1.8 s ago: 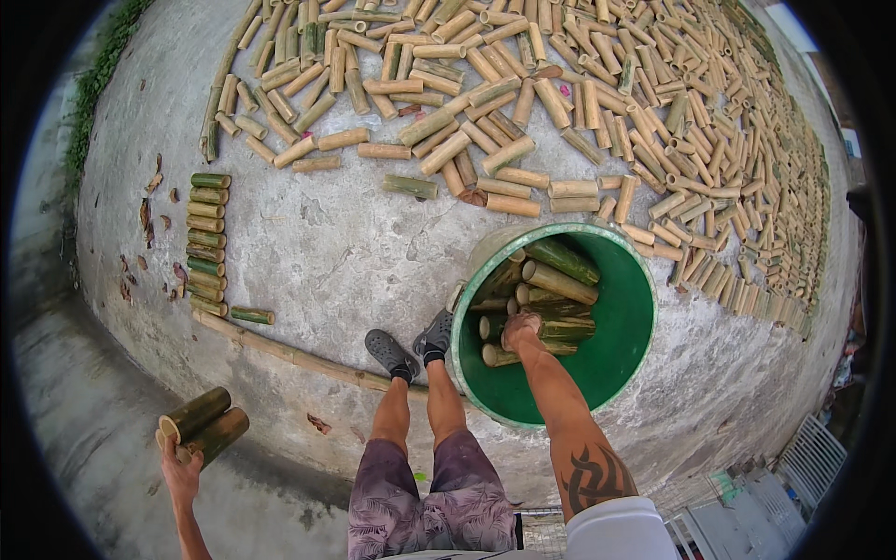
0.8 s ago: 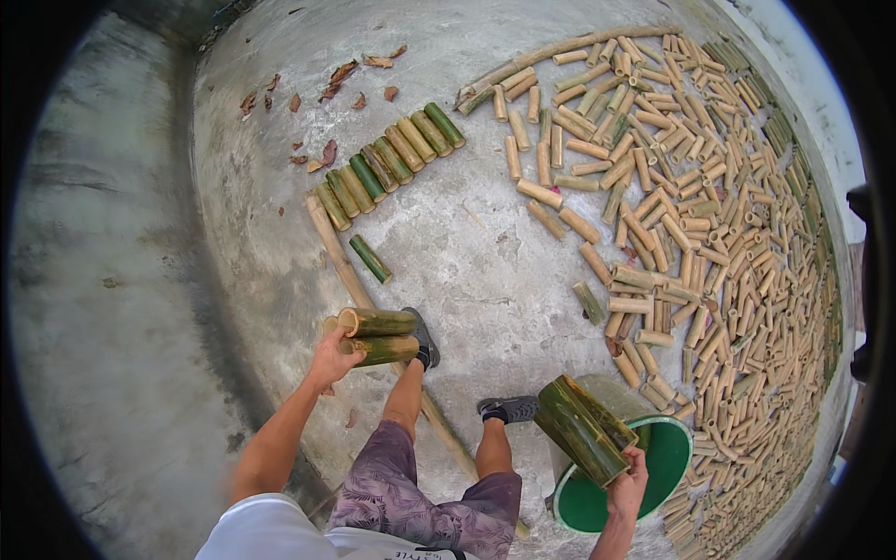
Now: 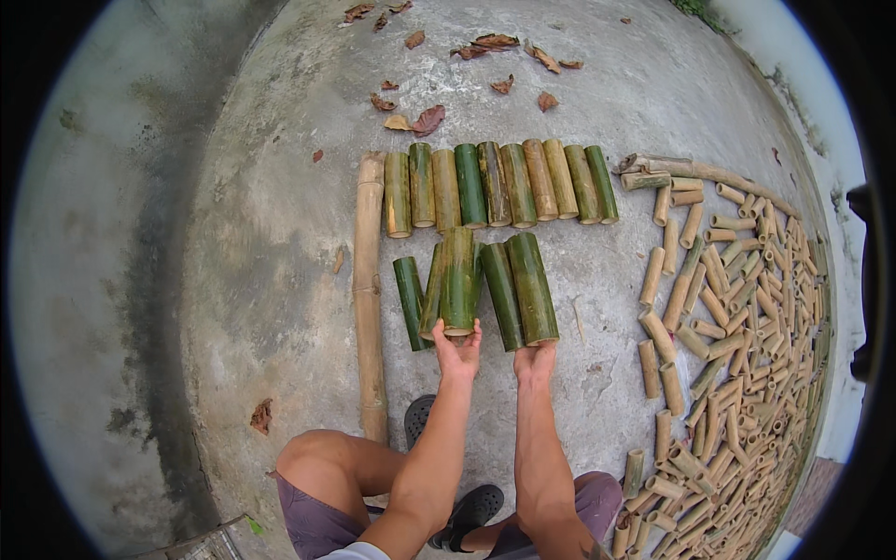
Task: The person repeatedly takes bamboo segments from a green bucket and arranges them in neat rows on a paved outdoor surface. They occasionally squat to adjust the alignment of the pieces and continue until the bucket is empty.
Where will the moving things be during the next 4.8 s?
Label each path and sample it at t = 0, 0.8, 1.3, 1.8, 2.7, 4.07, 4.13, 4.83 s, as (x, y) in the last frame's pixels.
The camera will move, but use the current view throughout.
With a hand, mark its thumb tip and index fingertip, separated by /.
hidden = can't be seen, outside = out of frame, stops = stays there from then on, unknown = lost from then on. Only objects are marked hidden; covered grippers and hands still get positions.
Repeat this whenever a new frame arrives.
bunch of olive-green bamboo segments: (454, 283) (443, 313) stops
bunch of dark green bamboo segments: (519, 291) (505, 303) (525, 301) (530, 298) (522, 299) stops
left hand: (438, 319)/(451, 317) (428, 349)/(435, 344) (487, 355)/(466, 335) (434, 328)/(414, 308) (500, 455)/(494, 422) outside outside outside
right hand: (543, 329)/(542, 315) (516, 336)/(543, 323) (522, 319)/(546, 299) (545, 320)/(571, 294) (559, 433)/(573, 425) outside outside outside

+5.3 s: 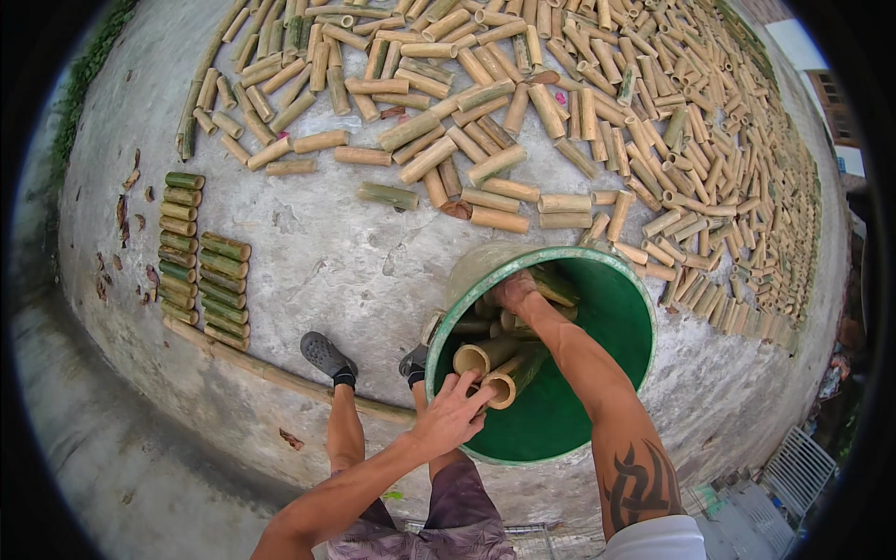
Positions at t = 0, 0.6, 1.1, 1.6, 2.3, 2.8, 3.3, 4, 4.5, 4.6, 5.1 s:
green bamboo segment: (489, 354) (444, 386) (218, 339) (173, 298) (150, 284) (145, 273) (171, 272) (220, 172) (240, 174) stops
pale olive bamboo segment: (515, 377) (476, 417) (236, 376) (183, 300) (166, 280) (162, 268) (188, 281) (192, 272) (197, 276) (198, 271) (206, 250)
olive-brown bamboo segment: hidden hidden hidden hidden hidden hidden hidden (170, 270) (175, 271) (175, 266) (180, 246)
bunch of green and yellow bamboo segments: (543, 291) (535, 308) (560, 370) (253, 212) (238, 217) (226, 219) (230, 210) stops
pale dry bamboo segment: (321, 141) (321, 141) (321, 141) (321, 141) (321, 141) (321, 141) (321, 141) (321, 141) (321, 141) (321, 141) (323, 120)
grey-tan dry bamboo segment: (291, 167) (291, 167) (291, 167) (291, 167) (291, 167) (291, 167) (291, 167) (291, 167) (291, 167) (298, 177) (315, 141)
left hand: (482, 414)/(497, 389) (432, 467)/(438, 439) (214, 415)/(199, 386) (179, 321)/(176, 321) (158, 305)/(153, 305) (155, 295)/(148, 295) (176, 298)/(166, 292) (181, 287)/(164, 271) (185, 287)/(170, 270) (185, 282)/(171, 265) (194, 262)/(188, 245)
right hand: (497, 286)/(490, 269) (516, 299)/(511, 283) (640, 390)/(636, 366) (276, 244)/(281, 215) (255, 226)/(256, 212) (240, 231)/(232, 206) (238, 206)/(232, 184) (236, 186)/(240, 163) (270, 174)/(266, 159) (281, 180)/(279, 164) (295, 152)/(299, 136)

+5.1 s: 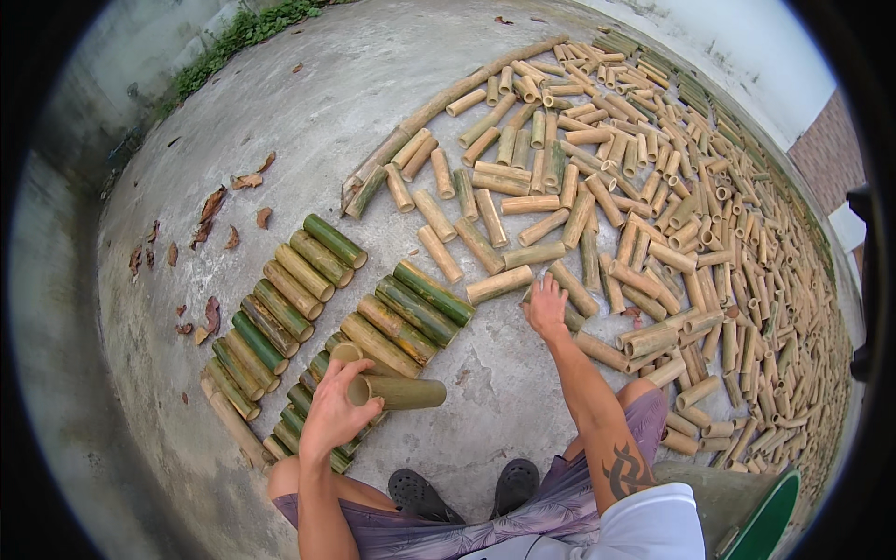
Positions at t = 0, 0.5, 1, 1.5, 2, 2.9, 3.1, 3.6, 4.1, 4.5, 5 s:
pale olive bamboo segment: (399, 392) (407, 400) (254, 323) (335, 459) (392, 535) (380, 539) stops
olive-brown bamboo segment: (361, 363) (377, 367) (437, 319) (449, 481) (413, 522) (395, 528) stops
pair of green bamboo segments: hidden hidden hidden hidden hidden hidden outside outside (709, 556) hidden outside
pair of brown-green bamboo segments: hidden hidden hidden hidden hidden hidden hidden (698, 538) (699, 543) (675, 548) (698, 536)
left hand: (379, 404)/(369, 366) (363, 407)/(357, 375) (217, 394)/(229, 378) (369, 491)/(367, 479) (438, 555)/(404, 555) outside outside outside/(636, 559) outside unknown
right hand: (520, 306)/(529, 289) (413, 379)/(403, 382) (442, 315)/(435, 333) (441, 483)/(460, 485) (441, 546)/(447, 513) outside/(552, 559) outside outside (711, 534)/(708, 530) outside/(642, 559) (686, 559)/(692, 543)

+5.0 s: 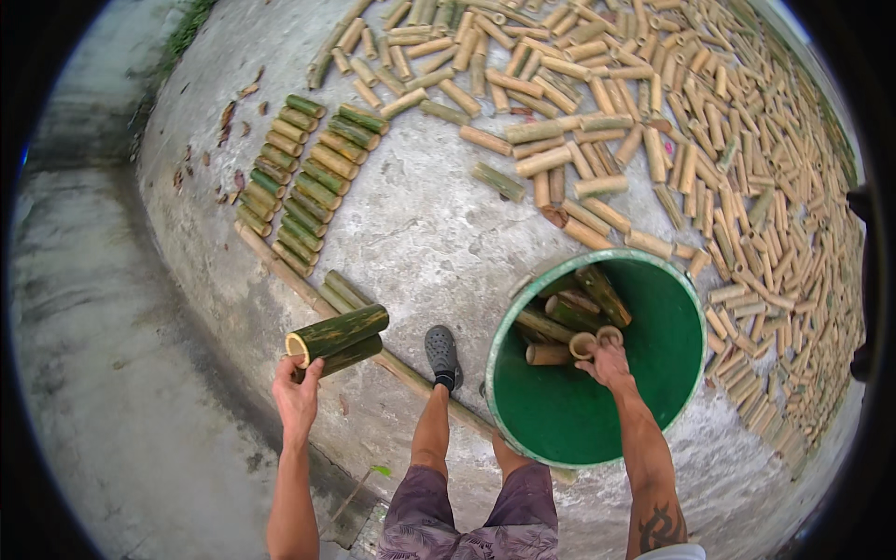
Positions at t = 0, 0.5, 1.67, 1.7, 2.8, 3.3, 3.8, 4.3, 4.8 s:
pair of green bamboo segments: (339, 340) (330, 321) (364, 277) stops
pair of brown-green bamboo segments: (591, 340) (539, 325) (380, 246) stops
pair of green and brown bamboo segments: hidden hidden hidden hidden (551, 305) (555, 298) (583, 327) (334, 169) (402, 205)
long yellow-green bamboo segment: hidden hidden hidden hidden hidden (611, 299) (654, 376) (481, 192) (418, 164)
left hand: (317, 362)/(310, 363) (319, 336)/(326, 346) (381, 319)/(393, 322) (379, 320)/(390, 323) (551, 301)/(528, 288) (568, 304)/(555, 299) (567, 357)/(562, 334) (322, 197)/(319, 188) (383, 186)/(383, 196)
right hand: (578, 367)/(589, 349) (636, 387)/(631, 369) (399, 263)/(413, 273) (397, 270)/(410, 278) (565, 396)/(565, 392) (589, 298)/(587, 284) (657, 399)/(663, 397) (570, 311)/(575, 311) (487, 202)/(486, 207)

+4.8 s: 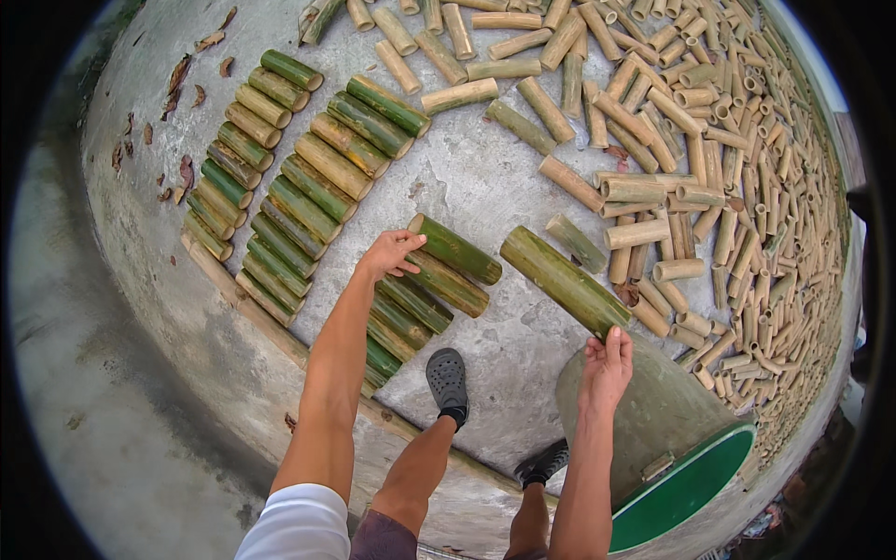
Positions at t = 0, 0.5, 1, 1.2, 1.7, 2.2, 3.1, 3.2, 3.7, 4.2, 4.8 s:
long yellow-green bamboo segment: (564, 283) (457, 225) (465, 233) stops
olive bamboo segment: hidden hidden hidden hidden (595, 410) (636, 424) (514, 218) (500, 220) (473, 213) stops
tan bamboo segment: (606, 437) (606, 437) (606, 437) (606, 437) (613, 438) (581, 420) (748, 349) (674, 257) (496, 191) stops
short grey-green bamboo segment: (575, 242) (575, 242) (575, 242) (575, 242) (575, 242) (575, 242) (575, 242) (575, 242) (575, 242) (576, 244) (584, 300)
left hand: (424, 232)/(414, 237) (406, 238)/(390, 226) (470, 382)/(456, 360) (573, 435)/(570, 410) (590, 401)/(566, 391) (631, 422)/(622, 421) (477, 187)/(453, 168) (468, 186)/(449, 171) (443, 186)/(430, 177) (488, 310)/(486, 293) (433, 331)/(430, 316)
right hand: (615, 329)/(609, 330) (496, 258)/(495, 258) (492, 424)/(494, 409) (575, 509)/(572, 492) (617, 444)/(613, 443) (602, 415)/(600, 418) (742, 416)/(730, 423) (687, 323)/(677, 334) (531, 221)/(527, 226) (565, 270)/(576, 248) (580, 289)/(581, 301)

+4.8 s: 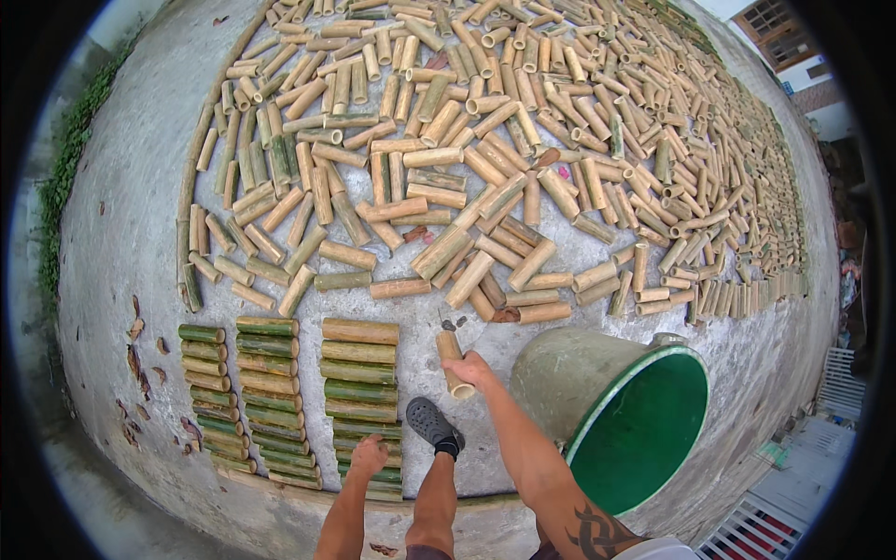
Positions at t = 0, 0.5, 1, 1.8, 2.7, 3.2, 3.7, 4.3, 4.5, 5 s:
green plastic bucket: (616, 417) (616, 417) (616, 417) (612, 423) (721, 410) (705, 407) stops
pair of brown bamboo segments: hidden hidden (560, 408) (560, 408) (560, 408) (560, 408) (633, 375) (606, 400) (593, 398) (617, 387)
pair of dark brown bamboo segments: (560, 373) (560, 373) (560, 373) (560, 373) (560, 373) (560, 373) (651, 385) (619, 393) (608, 395) (637, 389)
left hand: (384, 444)/(379, 435) (490, 404)/(485, 392) (599, 440)/(594, 429) (538, 426)/(504, 423) (744, 367)/(742, 342) (741, 410)/(742, 398) (695, 397)/(689, 389) (673, 363)/(663, 358) (668, 353)/(658, 351) (689, 401)/(690, 390)
right hand: (443, 362)/(464, 359) (609, 333)/(607, 311) (641, 442)/(639, 435) (674, 417)/(678, 408) (706, 462)/(702, 461) (701, 462)/(686, 476) (703, 396)/(701, 394) (681, 368)/(679, 362) (679, 367)/(677, 361) (692, 396)/(692, 389)

